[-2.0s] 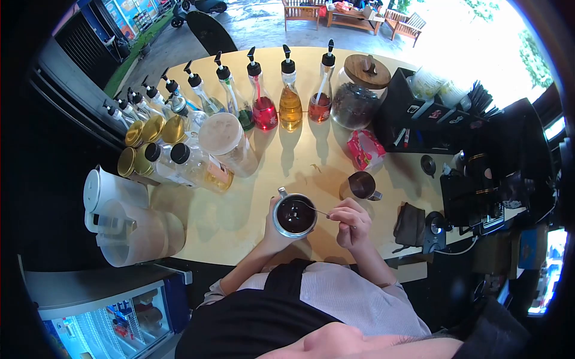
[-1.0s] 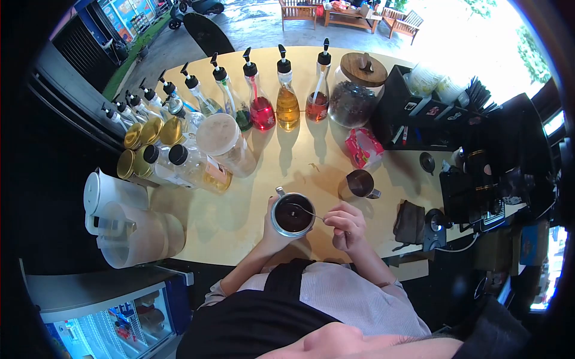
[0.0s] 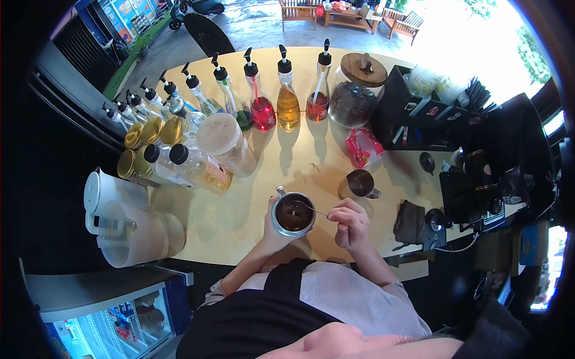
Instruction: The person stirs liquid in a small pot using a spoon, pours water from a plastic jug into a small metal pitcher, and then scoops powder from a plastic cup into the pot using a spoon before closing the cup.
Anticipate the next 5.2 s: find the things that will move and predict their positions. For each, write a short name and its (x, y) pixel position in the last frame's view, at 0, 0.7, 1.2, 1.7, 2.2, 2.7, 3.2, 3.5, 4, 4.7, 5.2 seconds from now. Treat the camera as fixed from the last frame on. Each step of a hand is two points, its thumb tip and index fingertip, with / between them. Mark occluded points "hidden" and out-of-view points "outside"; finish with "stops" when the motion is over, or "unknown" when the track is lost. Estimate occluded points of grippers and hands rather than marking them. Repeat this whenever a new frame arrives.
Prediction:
small steel filter pot on glass mug: (293, 214) (293, 215) (293, 215) (293, 215) (293, 215) (291, 220) (289, 228) (292, 214) (293, 211) (308, 204) (306, 203)
metal spoon: (314, 209) (311, 209) (314, 212) (311, 212) (313, 211) (313, 213) (308, 224) (309, 229) (330, 230) (326, 197) (325, 214)
right hand: (334, 222)/(331, 215) (332, 224)/(329, 215) (334, 221)/(330, 213) (331, 222)/(329, 214) (326, 234)/(324, 222) (326, 228)/(325, 222) (323, 241)/(320, 236) (318, 250)/(315, 245) (341, 264)/(340, 262) (329, 226)/(328, 211) (365, 207)/(378, 194)

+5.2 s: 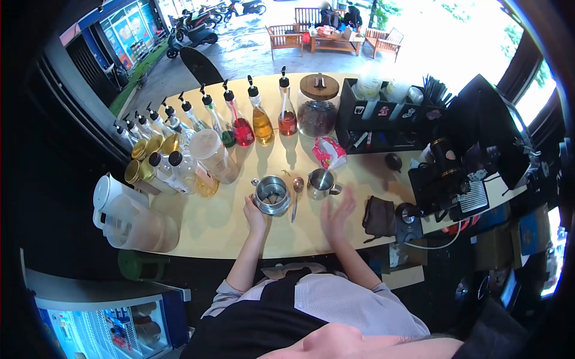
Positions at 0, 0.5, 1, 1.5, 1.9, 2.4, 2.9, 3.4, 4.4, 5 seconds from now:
small metal pitcher: (321, 183) (325, 200) (262, 237) (207, 223) (201, 220) stops
large translucent plastic jug: (139, 225) (139, 225) (139, 225) (139, 225) (139, 225) (137, 222) (137, 224) (145, 224) (153, 224) (154, 223)
left hand: (245, 194)/(260, 191) (245, 198)/(259, 193) (223, 207)/(238, 200) (171, 232)/(183, 232) (110, 272)/(123, 261) (119, 228)/(121, 222) (117, 225)/(117, 222) (104, 225)/(118, 231) (109, 219)/(120, 230) (110, 218)/(121, 229)
right hand: (325, 198)/(335, 185) (337, 205)/(332, 214) (282, 238)/(277, 247) (221, 226)/(215, 230) (209, 224)/(213, 224) (147, 251)/(153, 214) (145, 255)/(155, 216) (148, 256)/(157, 216) (153, 255)/(165, 222) (154, 255)/(168, 219)

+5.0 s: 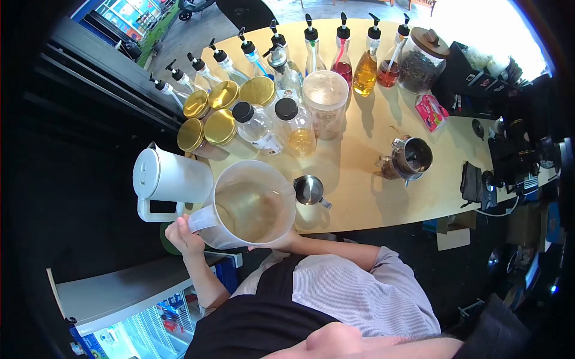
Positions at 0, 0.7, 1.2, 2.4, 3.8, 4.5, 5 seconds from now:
right hand: (251, 249)/(263, 194) (252, 248)/(256, 205) unknown

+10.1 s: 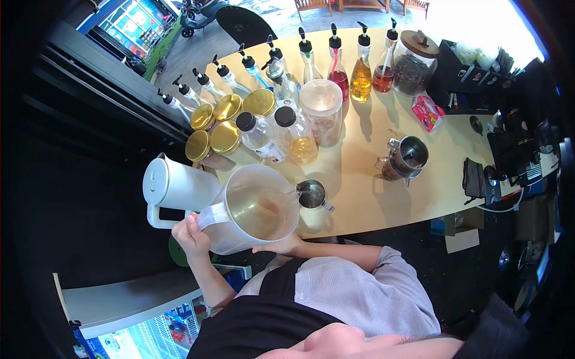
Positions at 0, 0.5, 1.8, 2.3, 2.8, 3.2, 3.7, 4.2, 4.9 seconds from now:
right hand: (255, 251)/(256, 217) (254, 250)/(254, 218) (255, 249)/(255, 217) (253, 247)/(257, 212) (251, 250)/(251, 219) (251, 250)/(251, 221) (252, 250)/(249, 229) (252, 252)/(249, 233) (253, 253)/(251, 226)

